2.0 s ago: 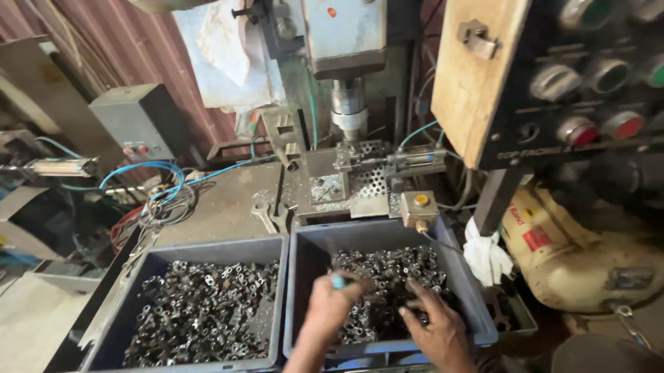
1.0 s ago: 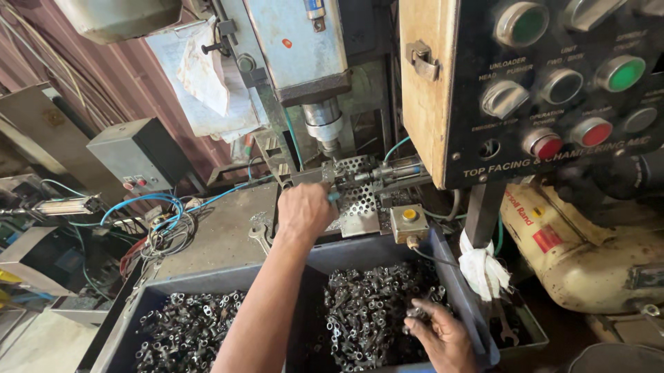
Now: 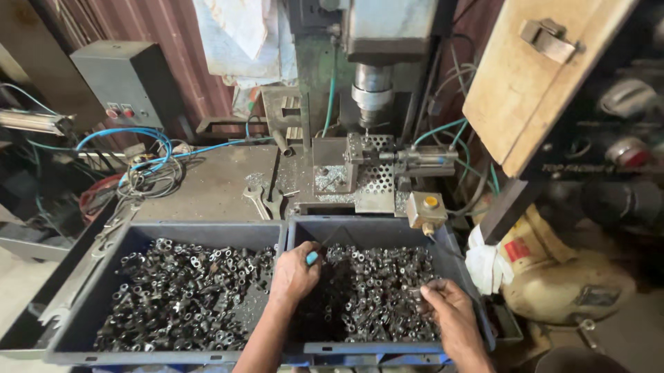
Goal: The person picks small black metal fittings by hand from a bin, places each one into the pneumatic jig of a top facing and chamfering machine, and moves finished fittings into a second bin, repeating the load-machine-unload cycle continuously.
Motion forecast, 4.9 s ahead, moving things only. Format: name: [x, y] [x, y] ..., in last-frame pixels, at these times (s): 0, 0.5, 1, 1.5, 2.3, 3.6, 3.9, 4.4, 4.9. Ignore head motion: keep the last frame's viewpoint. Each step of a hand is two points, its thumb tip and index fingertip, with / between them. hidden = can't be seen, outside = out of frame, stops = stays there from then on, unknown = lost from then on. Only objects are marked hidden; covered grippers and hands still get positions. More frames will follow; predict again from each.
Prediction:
thin metal file with blue handle: [322, 247] [329, 248] [330, 250] [331, 248] [330, 249] [231, 250] [218, 258] [211, 266] [226, 274]
small black metal fitting: [423, 292] [379, 189] [377, 166] [372, 156] stops
left hand: [317, 257]/[317, 248] [322, 258]/[323, 247] [324, 261]/[325, 249] [324, 260]/[326, 249] [325, 258]/[322, 249] [232, 279]/[232, 282] [231, 281]/[229, 289] [231, 286]/[228, 295] [240, 297]/[237, 300]
right hand: [425, 289]/[425, 286] [396, 187]/[396, 186] [393, 165]/[396, 167] [385, 167]/[388, 162] [445, 224]/[469, 204] [424, 305]/[453, 272] [435, 305]/[446, 280] [419, 303]/[424, 288] [402, 310]/[417, 281]

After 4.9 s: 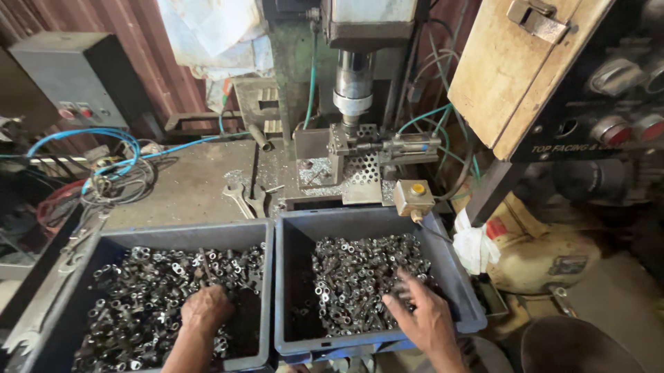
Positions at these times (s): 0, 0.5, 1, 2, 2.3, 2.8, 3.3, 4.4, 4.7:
thin metal file with blue handle: [206, 278] [205, 277] [336, 258] [321, 163] [306, 174] [331, 157] [306, 246] [312, 238] [312, 237]
small black metal fitting: hidden hidden [382, 276] [402, 286] [405, 286] [392, 287] [408, 276] [357, 155] [352, 146]
left hand: [223, 300]/[221, 304] [220, 290]/[213, 289] [365, 269]/[368, 270] [326, 168]/[318, 169] [314, 183]/[313, 176] [334, 166]/[325, 165] [308, 252]/[305, 239] stops
right hand: [390, 297]/[402, 269] [381, 295]/[390, 274] [383, 300]/[395, 269] [384, 296]/[386, 278] [388, 298]/[391, 276] [386, 297]/[387, 285] [402, 281]/[395, 275] [361, 158]/[361, 154] [398, 196]/[406, 180]

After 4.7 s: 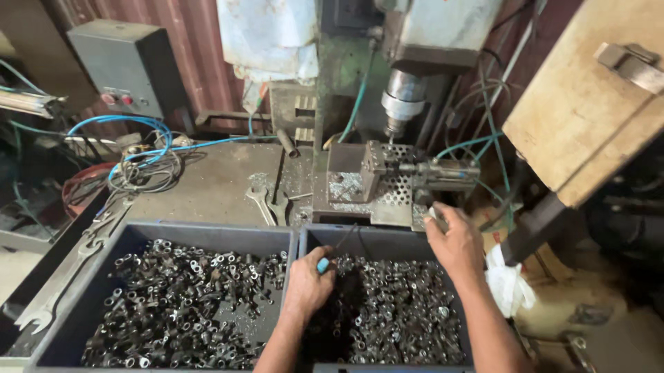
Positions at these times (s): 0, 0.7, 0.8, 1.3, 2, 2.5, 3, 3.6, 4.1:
thin metal file with blue handle: [334, 252] [331, 245] [330, 244] [248, 238] [238, 246] [233, 246] [321, 285] [351, 250] [356, 173]
small black metal fitting: hidden hidden hidden hidden hidden hidden [346, 288] [416, 307] [403, 308]
left hand: [332, 264]/[330, 250] [327, 259]/[329, 243] [327, 259]/[328, 244] [249, 256]/[249, 237] [243, 269]/[243, 263] [241, 274]/[241, 278] [330, 280]/[331, 276] [360, 285]/[348, 238] [352, 180]/[351, 177]
right hand: [427, 221]/[436, 206] [409, 276]/[422, 244] [396, 320]/[399, 288] [391, 327]/[397, 305] [400, 331]/[406, 311] [399, 326]/[406, 310] [398, 325]/[406, 295] [409, 312]/[408, 298] [392, 320]/[395, 301]

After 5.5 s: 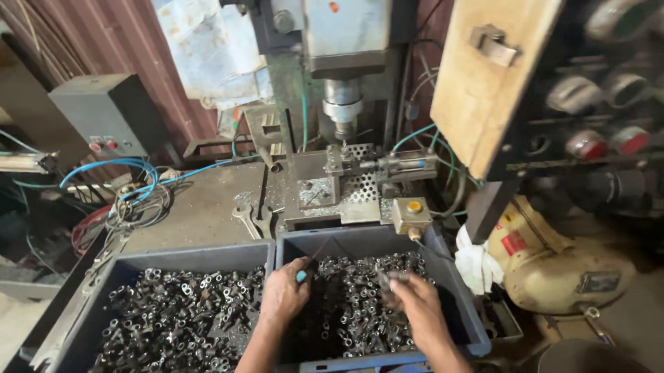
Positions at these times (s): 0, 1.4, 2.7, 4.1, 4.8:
thin metal file with blue handle: [313, 259] [322, 263] [235, 260] [314, 276] [388, 277]
small black metal fitting: [389, 280] [348, 167] stops
small black metal fitting: hidden hidden hidden [400, 305] [409, 287]
left hand: [304, 277]/[308, 260] [313, 279]/[318, 261] [237, 280]/[239, 277] [327, 298]/[327, 284] [391, 324]/[391, 272]
right hand: [394, 283]/[387, 277] [375, 188]/[379, 180] [398, 312]/[405, 291] [396, 309]/[399, 292] [405, 296]/[400, 279]

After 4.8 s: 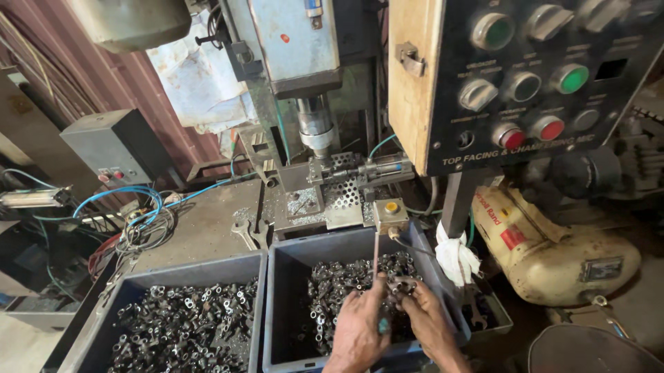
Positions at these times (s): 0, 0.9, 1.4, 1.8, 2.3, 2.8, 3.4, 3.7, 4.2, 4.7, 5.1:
thin metal file with blue handle: [377, 278] [305, 240] [310, 187] [306, 188] [301, 268] [310, 268] [312, 265] [310, 265] [308, 261] [306, 262] [269, 261]
small black metal fitting: [402, 287] [389, 293] [379, 298] [379, 298] [394, 287] [346, 194] [326, 176] stops
left hand: [384, 324]/[378, 272] [311, 243]/[311, 232] [307, 191]/[305, 193] [309, 192]/[307, 191] [299, 273]/[298, 265] [305, 278]/[305, 266] [306, 278]/[305, 264] [306, 277]/[305, 264] [305, 275]/[302, 262] [305, 273]/[301, 261] [273, 271]/[272, 259]
right hand: [400, 296]/[395, 281] [390, 307]/[392, 291] [386, 312]/[385, 305] [387, 314]/[387, 305] [395, 294]/[392, 287] [361, 192]/[363, 191] [360, 203]/[363, 192] [398, 218]/[404, 201] [360, 281]/[365, 237] [407, 297]/[433, 258] [392, 311]/[399, 289]

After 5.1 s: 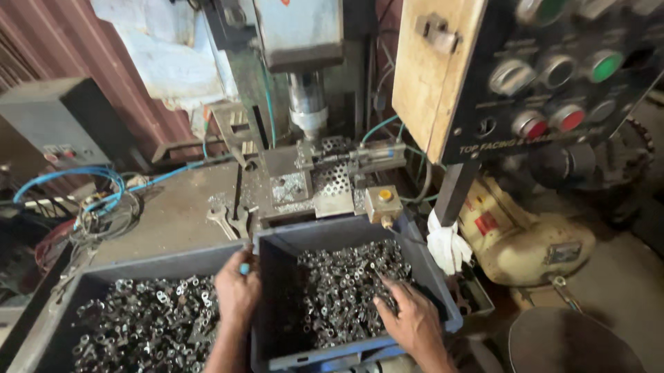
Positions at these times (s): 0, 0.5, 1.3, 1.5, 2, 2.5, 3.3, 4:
thin metal file with blue handle: [248, 250] [220, 279] [219, 279] [194, 280] [345, 269] [313, 255] [296, 173] [283, 241]
small black metal fitting: hidden hidden hidden hidden [382, 278] [387, 286] [375, 290] [390, 292]
left hand: [253, 260]/[251, 248] [227, 305]/[229, 309] [226, 305]/[226, 309] [232, 294]/[213, 287] [385, 286]/[378, 290] [319, 286]/[308, 249] [294, 174]/[291, 180] [282, 250]/[277, 239]
right hand: [379, 299]/[385, 277] [381, 302]/[388, 283] [377, 297]/[383, 277] [375, 298]/[381, 279] [383, 297]/[384, 271] [380, 295]/[383, 276] [374, 303]/[378, 287] [385, 296]/[384, 291]

